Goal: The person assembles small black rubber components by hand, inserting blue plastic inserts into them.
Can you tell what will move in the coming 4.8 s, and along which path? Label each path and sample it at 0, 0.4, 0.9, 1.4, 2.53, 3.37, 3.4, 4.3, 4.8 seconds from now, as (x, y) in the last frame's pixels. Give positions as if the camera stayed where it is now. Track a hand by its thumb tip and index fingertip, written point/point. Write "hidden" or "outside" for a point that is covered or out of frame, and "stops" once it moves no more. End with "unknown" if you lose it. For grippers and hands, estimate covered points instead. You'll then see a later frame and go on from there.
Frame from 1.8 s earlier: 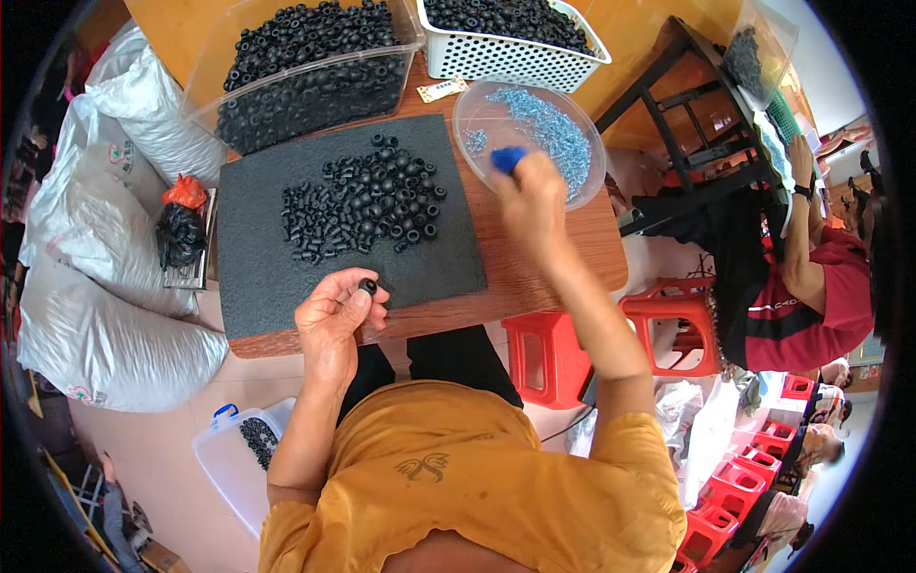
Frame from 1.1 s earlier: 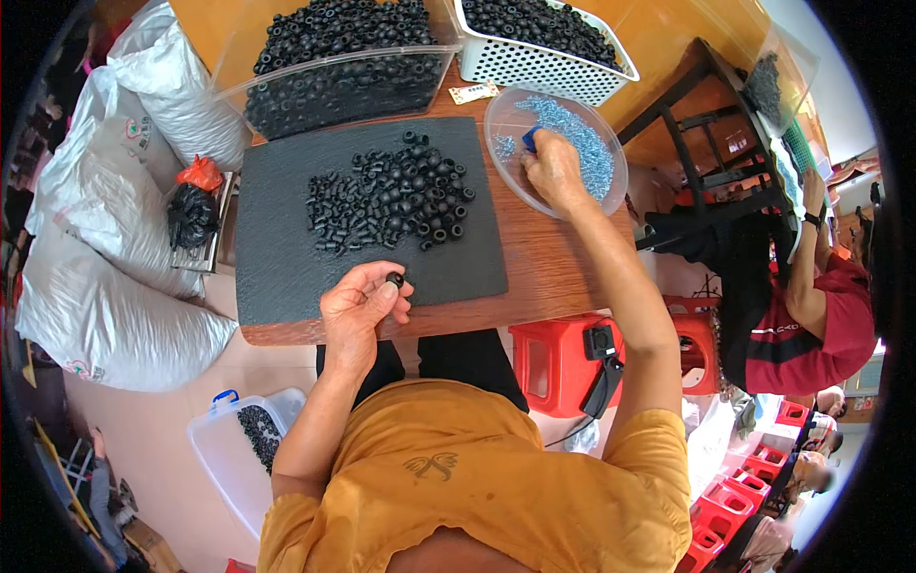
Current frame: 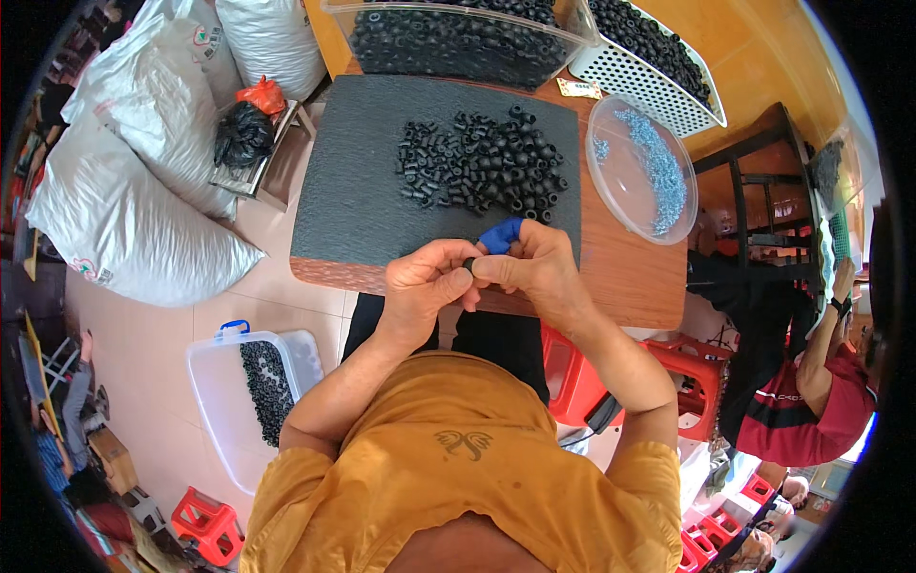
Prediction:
black rounded rubber cap: (469, 265) (432, 255) (420, 236) (443, 223) (468, 248) (473, 253) (474, 252) (481, 254) (485, 254)
small black rubber plug: hidden hidden (453, 197) hidden (483, 245) (486, 250) (487, 251) hidden hidden
left hand: (473, 270)/(478, 253) (429, 259)/(433, 246) (421, 237)/(426, 225) (441, 232)/(446, 215) (472, 254)/(474, 237) (475, 258)/(478, 241) (475, 258)/(478, 243) (478, 258)/(485, 242) (488, 257)/(490, 256)
right hand: (482, 260)/(489, 253) (457, 217)/(463, 208) (457, 206)/(463, 189) (458, 248)/(470, 232) (495, 248)/(506, 222) (494, 255)/(507, 245) (493, 257)/(506, 247) (501, 260)/(509, 248) (502, 272)/(514, 255)

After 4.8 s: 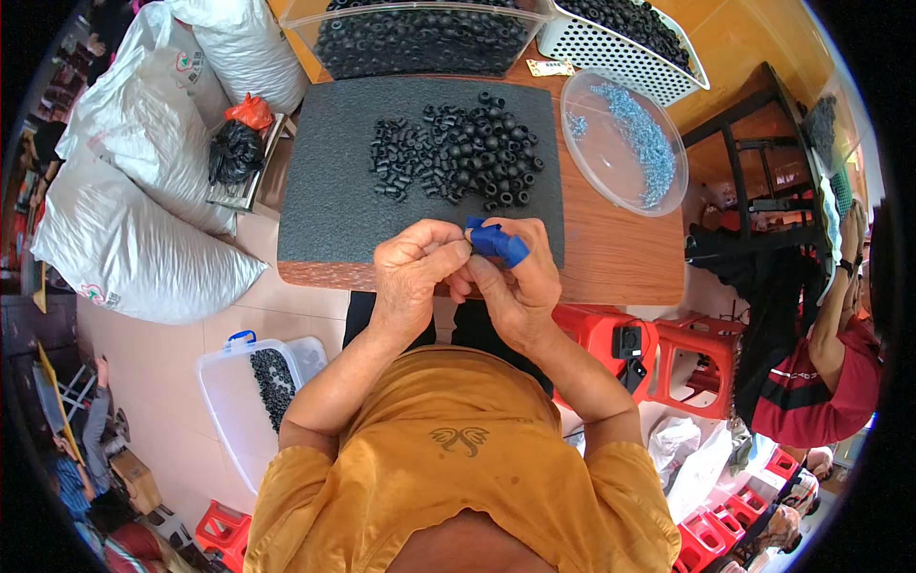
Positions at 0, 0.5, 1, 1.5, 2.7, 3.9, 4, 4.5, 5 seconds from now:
left hand: (462, 244)/(465, 243) (463, 233)/(466, 234) (447, 229)/(461, 236) (449, 238)/(468, 253) (455, 232)/(463, 225) (458, 234)/(470, 243) (458, 231)/(473, 242) (452, 229)/(461, 224) (456, 229)/(463, 223)
right hand: (478, 258)/(485, 240) (467, 253)/(480, 227) (471, 250)/(489, 236) (466, 256)/(488, 257) (469, 254)/(488, 250) (470, 252)/(495, 251) (481, 229)/(513, 233) outside/(636, 4) (496, 84)/(523, 83)

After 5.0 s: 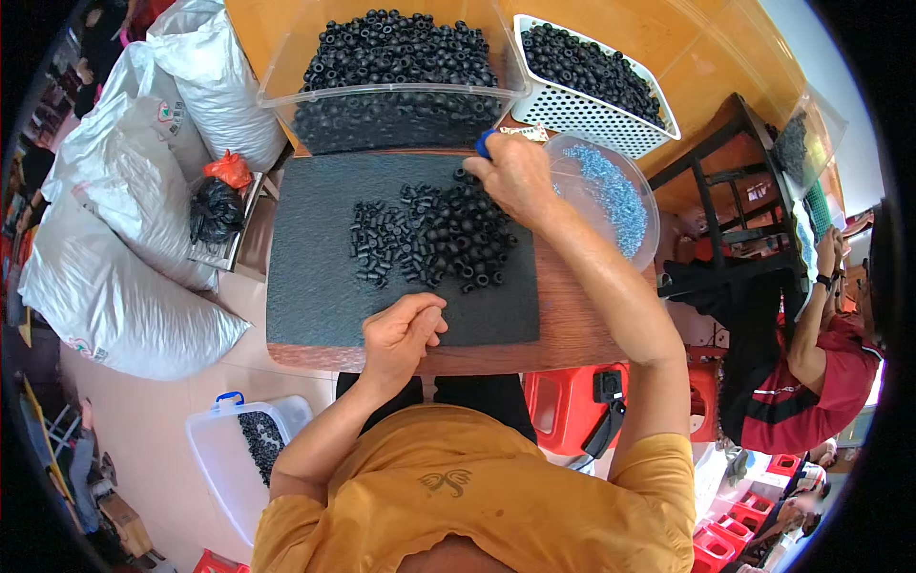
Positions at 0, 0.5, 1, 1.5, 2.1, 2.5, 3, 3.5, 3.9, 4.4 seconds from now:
black rounded rubber cap: hidden hidden (437, 291) (448, 302) (440, 309) (442, 304) (445, 307) (446, 310) (443, 321) (388, 338)
left hand: (436, 311)/(442, 303) (430, 302)/(436, 298) (423, 290)/(424, 279) (439, 300)/(441, 286) (437, 307)/(444, 296) (436, 301)/(444, 293) (439, 304)/(448, 294) (439, 310)/(447, 298) (439, 323)/(448, 311) (384, 340)/(392, 332)
right hand: (470, 158)/(496, 156) (451, 193)/(465, 179) (446, 304)/(449, 282) (457, 314)/(465, 304) (543, 249)/(549, 241) (555, 212)/(569, 207) (559, 209)/(573, 205) (464, 311)/(467, 296) (452, 320)/(461, 312) (404, 304)/(418, 293)

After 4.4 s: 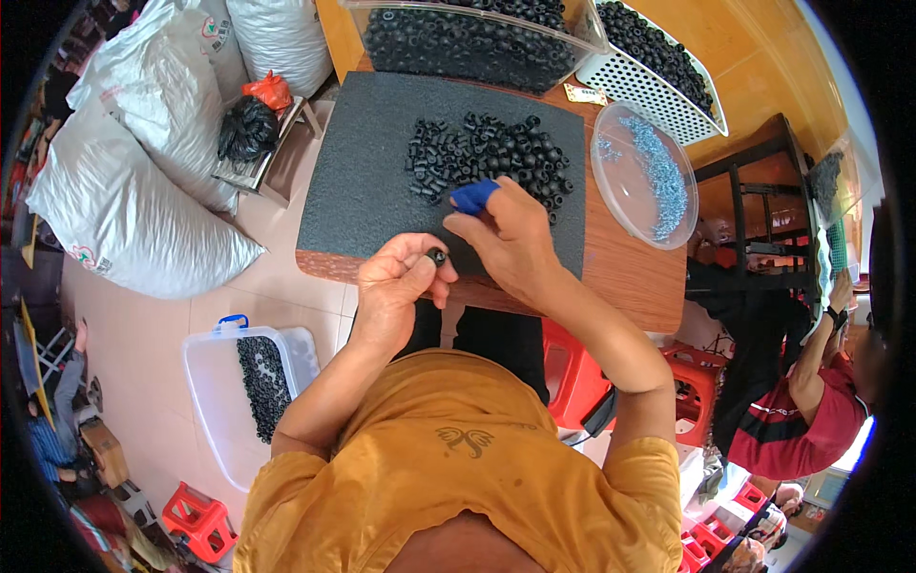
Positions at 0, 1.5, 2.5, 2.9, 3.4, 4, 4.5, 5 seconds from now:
black rounded rubber cap: (437, 256) (454, 218) (463, 218) (466, 222) (485, 235) (486, 244) stops
left hand: (434, 257)/(440, 252) (450, 221)/(457, 209) (458, 220)/(463, 208) (461, 225)/(462, 213) (480, 236)/(487, 225) (482, 250)/(490, 231) (488, 252)/(495, 234) (490, 255)/(495, 235)
right hand: (459, 224)/(475, 215) (469, 245)/(482, 231) (473, 252)/(491, 237) (473, 258)/(483, 245) (516, 236)/(517, 220) (508, 253)/(514, 239) (516, 253)/(524, 241) (511, 256)/(520, 244)

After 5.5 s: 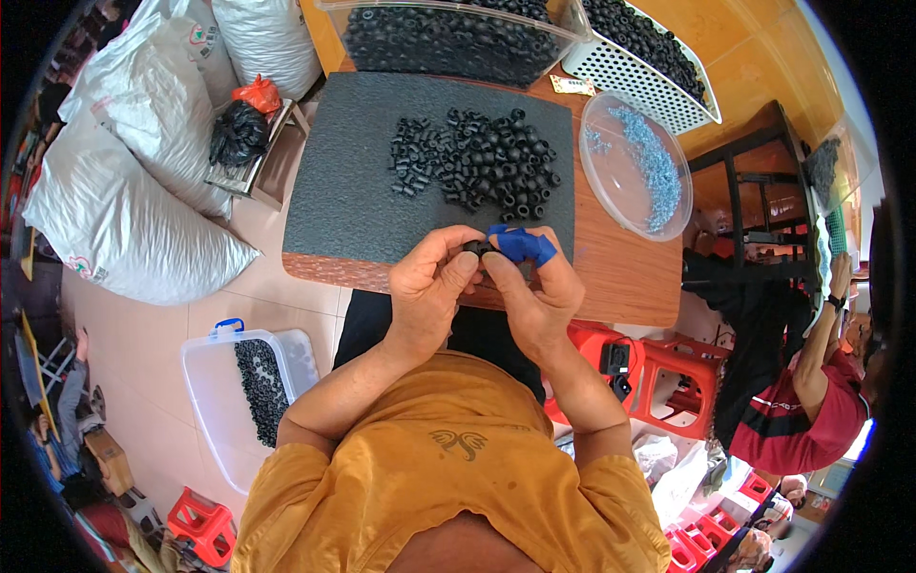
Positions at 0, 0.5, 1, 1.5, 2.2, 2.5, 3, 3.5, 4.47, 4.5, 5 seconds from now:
left hand: (474, 254)/(478, 234) (480, 256)/(488, 241) (476, 247)/(482, 248) (481, 242)/(486, 239) (475, 245)/(489, 261) (477, 250)/(489, 262) (434, 221)/(438, 211) (477, 210)/(481, 187) (469, 224)/(474, 211) (470, 228)/(473, 213) (467, 237)/(470, 228)
right hand: (493, 258)/(503, 243) (499, 262)/(508, 248) (497, 275)/(513, 246) (485, 261)/(509, 263) (486, 266)/(509, 267) (484, 281)/(507, 277) (635, 52)/(658, 72) (619, 83)/(636, 94) (495, 228)/(502, 222) (493, 230)/(500, 223) (615, 170)/(624, 171)

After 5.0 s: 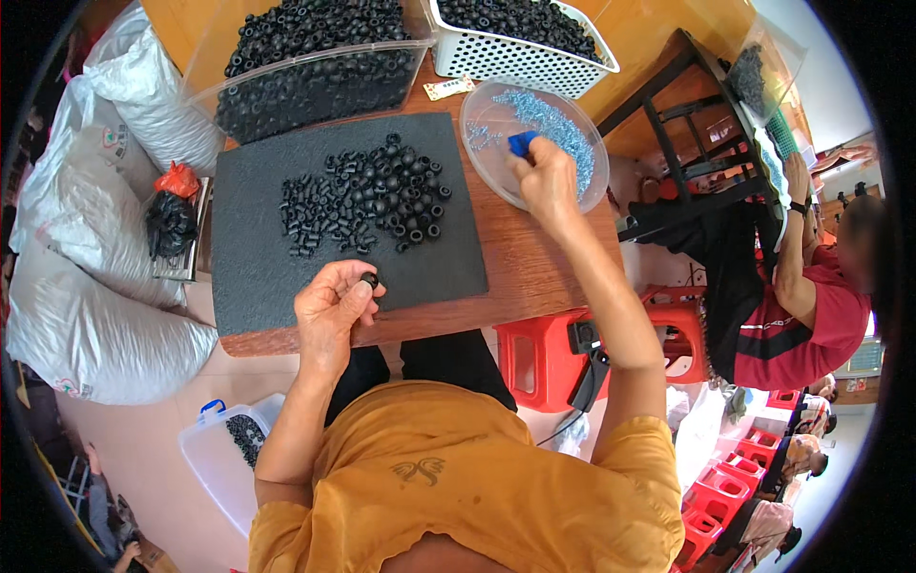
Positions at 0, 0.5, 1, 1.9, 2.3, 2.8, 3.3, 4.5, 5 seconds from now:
black rounded rubber cap: (369, 279) (366, 282) (366, 280) (367, 277) (372, 286) (367, 298) (343, 293) (339, 279) (339, 278)
tiny blue plastic insert: hidden hidden hidden (474, 169) (376, 274) hidden hidden hidden hidden
right hand: (509, 159)/(519, 157) (506, 142)/(517, 140) (506, 151)/(517, 146) (480, 183)/(485, 171) (384, 280)/(382, 252) (381, 290)/(387, 279) (376, 265)/(378, 261) (362, 301)/(360, 282) (363, 302)/(362, 290)

